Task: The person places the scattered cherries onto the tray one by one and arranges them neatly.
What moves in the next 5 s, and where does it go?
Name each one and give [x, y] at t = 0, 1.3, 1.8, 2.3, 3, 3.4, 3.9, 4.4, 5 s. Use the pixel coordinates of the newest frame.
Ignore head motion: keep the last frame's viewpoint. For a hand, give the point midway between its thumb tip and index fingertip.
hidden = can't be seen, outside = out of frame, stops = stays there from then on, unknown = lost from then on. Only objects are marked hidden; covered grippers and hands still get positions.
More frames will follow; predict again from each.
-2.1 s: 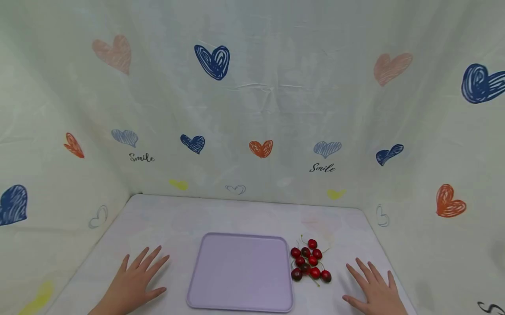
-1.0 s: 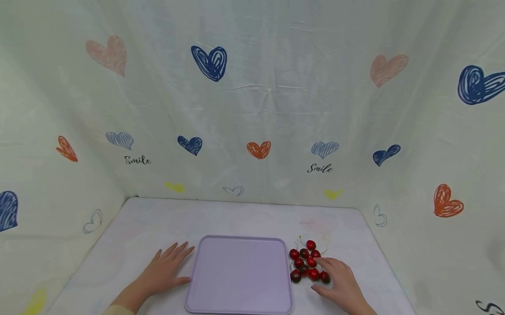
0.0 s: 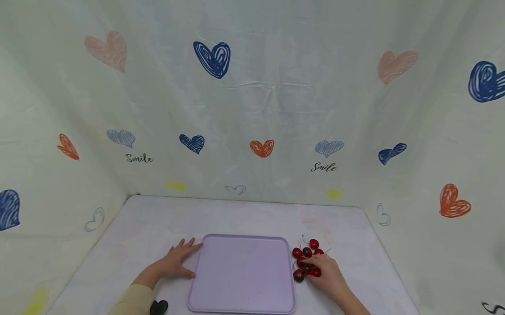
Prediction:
red cherry: [307, 269] [261, 253] [244, 249] [227, 249] [212, 251] [208, 252] stops
right hand: [304, 273] [256, 256] [238, 254] [223, 254] [207, 254] [204, 256] [202, 256] [202, 256] [212, 256]

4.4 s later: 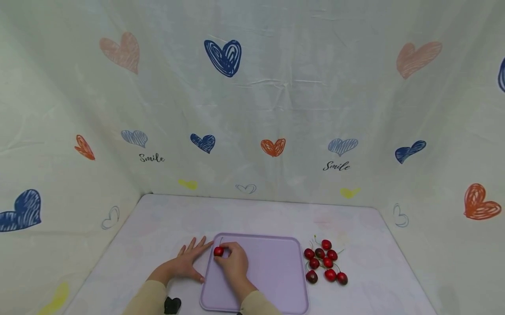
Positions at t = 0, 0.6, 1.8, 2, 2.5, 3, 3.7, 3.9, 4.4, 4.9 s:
dark red cherry: [312, 277] [312, 277] [312, 277] [312, 277] [313, 277] [312, 276] [309, 272] [298, 270] [272, 264] [252, 257]
right hand: [213, 256] [223, 256] [291, 275] [298, 276] [307, 280] [307, 281] [303, 278] [292, 274] [267, 268] [248, 261]

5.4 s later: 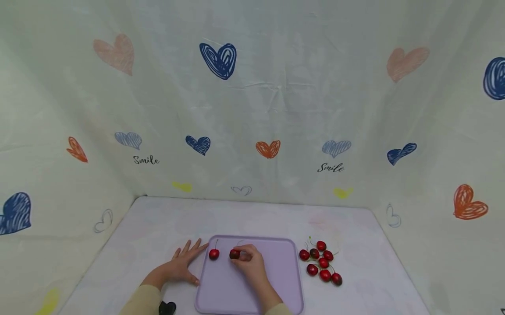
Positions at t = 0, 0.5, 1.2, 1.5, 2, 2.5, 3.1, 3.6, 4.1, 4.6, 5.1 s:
right hand: [230, 258] [226, 258] [225, 257] [224, 257] [224, 257] [224, 258] [224, 258] [232, 257] [267, 263] [301, 276] [314, 279]

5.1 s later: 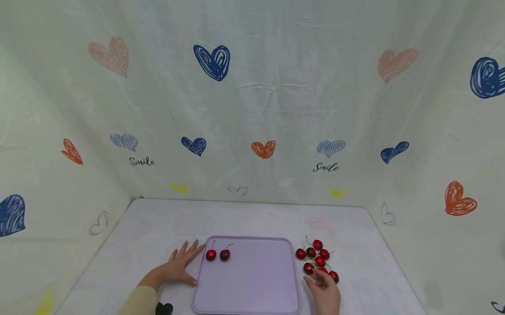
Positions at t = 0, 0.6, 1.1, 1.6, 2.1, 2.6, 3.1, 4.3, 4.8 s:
red cherry: [309, 269] [308, 268] [308, 268] [297, 265] [271, 264] [258, 265] [257, 261] [241, 255] [239, 255]
right hand: [311, 278] [309, 272] [309, 272] [297, 268] [270, 266] [256, 268] [253, 265] [238, 260] [237, 259]

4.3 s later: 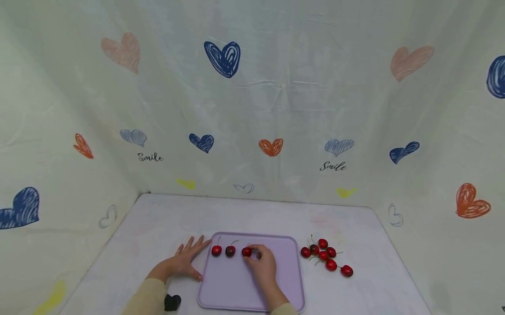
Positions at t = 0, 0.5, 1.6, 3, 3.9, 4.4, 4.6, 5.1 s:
right hand: [243, 256] [242, 256] [241, 256] [241, 255] [286, 259] [307, 257] [306, 255] [303, 254]

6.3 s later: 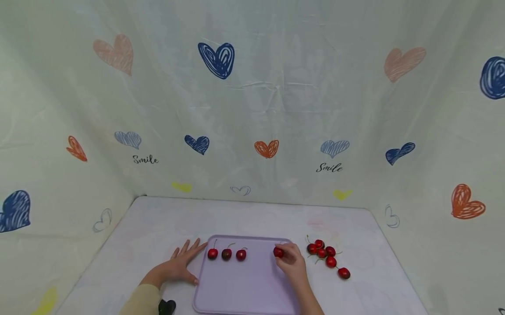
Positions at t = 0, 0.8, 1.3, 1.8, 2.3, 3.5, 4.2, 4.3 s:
red cherry: [278, 252] [257, 255] stops
right hand: [274, 256] [254, 259] stops

